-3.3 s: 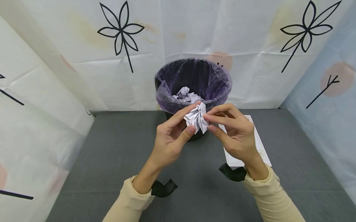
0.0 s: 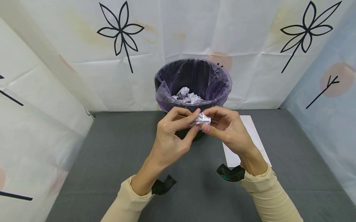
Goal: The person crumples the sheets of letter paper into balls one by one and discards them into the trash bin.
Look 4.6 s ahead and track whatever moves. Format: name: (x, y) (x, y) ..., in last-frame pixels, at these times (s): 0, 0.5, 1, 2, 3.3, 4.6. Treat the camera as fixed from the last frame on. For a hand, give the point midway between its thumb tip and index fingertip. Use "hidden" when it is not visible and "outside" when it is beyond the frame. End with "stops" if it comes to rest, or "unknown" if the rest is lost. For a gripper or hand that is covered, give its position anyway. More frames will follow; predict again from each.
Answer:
crumpled white paper ball: (202, 120) (201, 122) (206, 122) (208, 117) (204, 124) (199, 76)
left hand: (200, 119) (203, 122) (204, 122) (202, 120) (205, 125) (198, 78)
right hand: (200, 123) (198, 123) (201, 124) (203, 116) (203, 117) (202, 76)

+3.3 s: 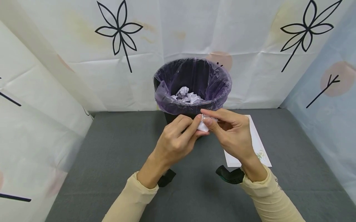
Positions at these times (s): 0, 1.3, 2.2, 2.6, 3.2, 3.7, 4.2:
crumpled white paper ball: (204, 124) (198, 75) (194, 38) (188, 80) hidden hidden hidden
left hand: (204, 125) (197, 78) (195, 41) (188, 44) (182, 64) (183, 93) (200, 130)
right hand: (202, 117) (201, 76) (196, 40) (197, 43) (211, 58) (225, 83) (243, 111)

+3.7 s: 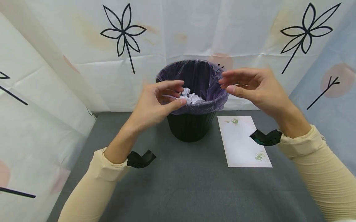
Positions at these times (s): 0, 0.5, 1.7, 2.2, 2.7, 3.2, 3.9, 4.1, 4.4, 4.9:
floral letter paper sheet: (244, 141) (244, 141) (244, 141) (245, 142) (245, 142) (246, 139) (257, 126) (257, 126) (250, 130) (237, 135)
left hand: (185, 93) (201, 129) (227, 156) (229, 154) (229, 155) (228, 153) (229, 144) (227, 142) (219, 138) (202, 134)
right hand: (225, 83) (243, 111) (259, 139) (256, 140) (256, 139) (262, 133) unknown

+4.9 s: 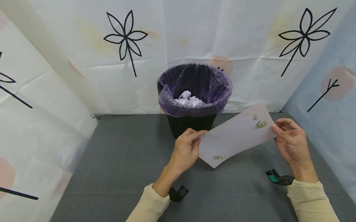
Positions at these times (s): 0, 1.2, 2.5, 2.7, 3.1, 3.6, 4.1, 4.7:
floral letter paper sheet: (236, 136) (204, 123) (193, 119) (195, 119) (201, 119) (204, 118) (199, 120) (198, 122)
left hand: (203, 136) (167, 125) (172, 123) (174, 123) (177, 122) (187, 121) (194, 122) (194, 126)
right hand: (275, 125) (240, 120) (217, 125) (215, 123) (211, 121) (211, 118) (207, 119) (212, 111)

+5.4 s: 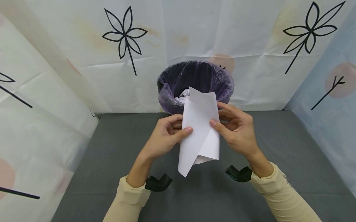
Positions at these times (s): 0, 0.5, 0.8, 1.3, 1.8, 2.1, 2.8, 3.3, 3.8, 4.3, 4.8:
floral letter paper sheet: (200, 128) (200, 130) (201, 132) (200, 137) (199, 138) (200, 137) (203, 134) (204, 128) (202, 127) (200, 123) (199, 122)
left hand: (192, 127) (192, 127) (193, 128) (194, 129) (194, 125) (192, 124) (185, 134) (193, 124) (194, 123) (191, 119) (190, 117)
right hand: (213, 114) (214, 111) (217, 109) (211, 121) (210, 120) (211, 118) (213, 115) (211, 116) (210, 118) (208, 128) (209, 128)

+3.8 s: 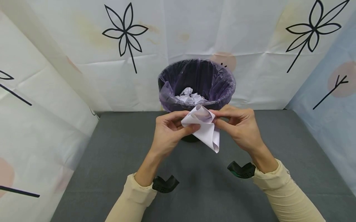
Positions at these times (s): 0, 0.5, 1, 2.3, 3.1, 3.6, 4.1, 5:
floral letter paper sheet: (203, 126) (201, 122) (200, 121) (201, 126) (202, 122) (200, 118) (204, 115) (211, 117)
left hand: (195, 122) (192, 118) (191, 116) (197, 122) (196, 118) (195, 116) (198, 113) (209, 116)
right hand: (211, 117) (210, 127) (210, 127) (212, 126) (209, 119) (208, 116) (212, 112) (216, 113)

